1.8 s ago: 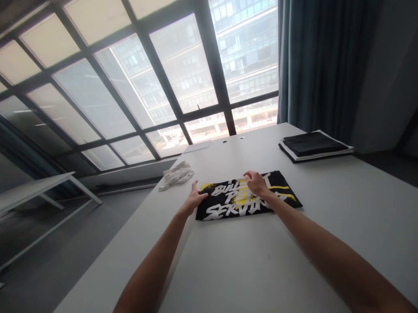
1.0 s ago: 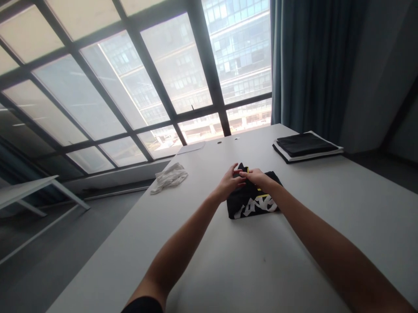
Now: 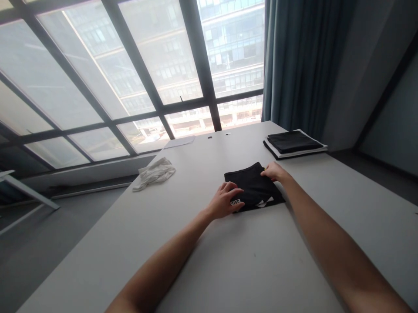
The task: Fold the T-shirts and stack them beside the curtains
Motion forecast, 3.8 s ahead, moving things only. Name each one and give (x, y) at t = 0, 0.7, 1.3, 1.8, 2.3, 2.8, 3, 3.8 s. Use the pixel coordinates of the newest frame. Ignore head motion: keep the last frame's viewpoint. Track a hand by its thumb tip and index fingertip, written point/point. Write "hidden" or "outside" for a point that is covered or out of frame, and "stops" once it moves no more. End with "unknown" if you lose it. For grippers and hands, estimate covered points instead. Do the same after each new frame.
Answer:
left hand: (243, 204)/(244, 193) (245, 213)/(246, 211) (245, 210)/(246, 212) (245, 180)/(244, 172) (253, 186)/(251, 175) (260, 189)/(258, 178) (271, 200)/(271, 187) (251, 182)/(250, 174)
right hand: (258, 177)/(261, 174) (265, 169)/(269, 167) (264, 169)/(265, 170) (252, 166)/(249, 163) (253, 170)/(255, 165) (278, 155)/(272, 157) (277, 156)/(271, 156) (260, 166)/(257, 162)

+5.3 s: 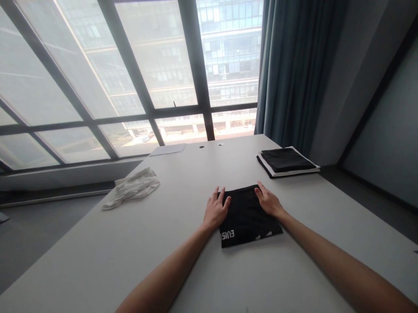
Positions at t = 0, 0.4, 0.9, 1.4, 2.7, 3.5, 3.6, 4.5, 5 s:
black printed T-shirt: (247, 216) (248, 214) (248, 214) (248, 214) (286, 143) (286, 157) (286, 156) (283, 157) (287, 159)
left hand: (229, 197)/(225, 188) (229, 196)/(225, 187) (234, 200)/(233, 190) (218, 211)/(217, 204) (270, 146)/(269, 137) (275, 155)/(270, 151) (275, 155)/(270, 150) (280, 158)/(277, 154) (235, 171)/(236, 166)
right hand: (255, 188)/(257, 181) (260, 186)/(257, 178) (255, 193)/(251, 184) (266, 205)/(269, 202) (299, 134)/(297, 134) (295, 153)/(298, 155) (296, 154)/(297, 153) (291, 156)/(291, 154) (264, 162)/(262, 156)

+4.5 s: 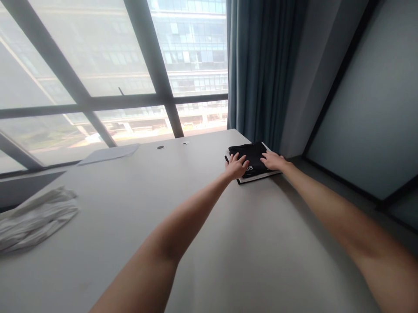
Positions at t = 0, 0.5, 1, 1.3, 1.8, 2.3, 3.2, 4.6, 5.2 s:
white T-shirt: (35, 219) (35, 219) (35, 219) (35, 219) (35, 219) (37, 227) (150, 199) (172, 204) (179, 202)
left hand: (248, 161)/(246, 156) (196, 183)/(198, 174) (169, 215)/(172, 203) (169, 217)/(173, 204) (135, 200)/(136, 189) (52, 227)/(41, 226) (164, 214)/(160, 199) (144, 214)/(147, 204) (131, 228)/(142, 214)
right hand: (261, 157)/(261, 154) (229, 169)/(228, 161) (189, 205)/(193, 194) (192, 206)/(195, 195) (194, 206)/(197, 197) (194, 206)/(197, 197) (193, 203)/(195, 193) (184, 222)/(181, 215) (206, 197)/(195, 196)

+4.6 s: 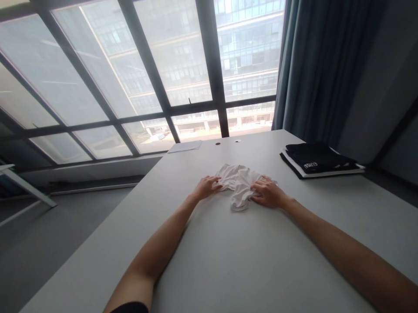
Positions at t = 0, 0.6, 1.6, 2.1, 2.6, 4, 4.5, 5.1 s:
white T-shirt: (238, 183) (244, 183) (239, 188) (240, 193) (241, 193) (239, 186) (238, 173) (240, 186)
left hand: (221, 186)/(222, 180) (217, 193)/(219, 186) (213, 162)/(211, 164) (222, 182)/(225, 176) (224, 184)/(225, 179) (223, 188)/(224, 180) (220, 173)/(222, 172) (210, 213)/(214, 215)
right hand: (254, 197)/(250, 191) (271, 180)/(261, 179) (260, 159)/(258, 162) (257, 176)/(254, 178) unknown

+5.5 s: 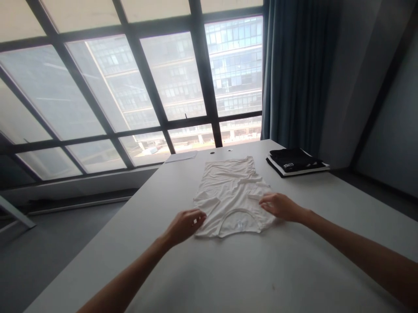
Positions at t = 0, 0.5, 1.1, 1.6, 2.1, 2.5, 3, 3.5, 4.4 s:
white T-shirt: (231, 194) (234, 195) (235, 195) (233, 193) (232, 195) (238, 205) (237, 208) (237, 213) (235, 212)
left hand: (205, 218)/(206, 221) (202, 199)/(202, 202) (214, 203)/(210, 205) (166, 203)/(167, 201) (211, 211)/(215, 201) (213, 218)/(218, 205) (212, 202)/(211, 194) (212, 174)/(211, 172) (219, 177)/(216, 173)
right hand: (261, 207)/(258, 207) (276, 185)/(275, 187) (287, 196)/(282, 193) (285, 200)/(279, 195) (261, 204)/(257, 195) (266, 205)/(264, 197) (262, 196)/(262, 188) (246, 168)/(247, 166) (236, 172)/(237, 168)

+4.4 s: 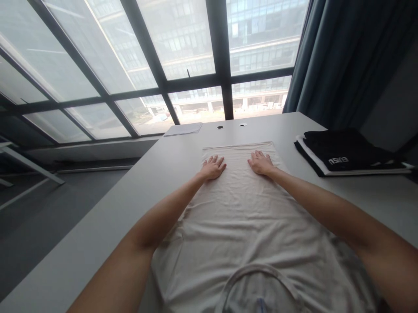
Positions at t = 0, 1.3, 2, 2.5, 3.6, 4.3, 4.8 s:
white T-shirt: (243, 210) (245, 211) (245, 213) (244, 216) (249, 250) stops
left hand: (226, 163)/(223, 157) (221, 150)/(220, 145) (169, 232)/(169, 223) (163, 210)/(162, 206) (187, 263)/(197, 233) (220, 236)/(223, 213) (236, 285)/(248, 251)
right hand: (249, 158)/(251, 153) (254, 152)/(254, 145) (251, 210)/(247, 198) (258, 223)/(253, 210) (254, 282)/(236, 258) (282, 213)/(282, 195) (265, 239)/(261, 214)

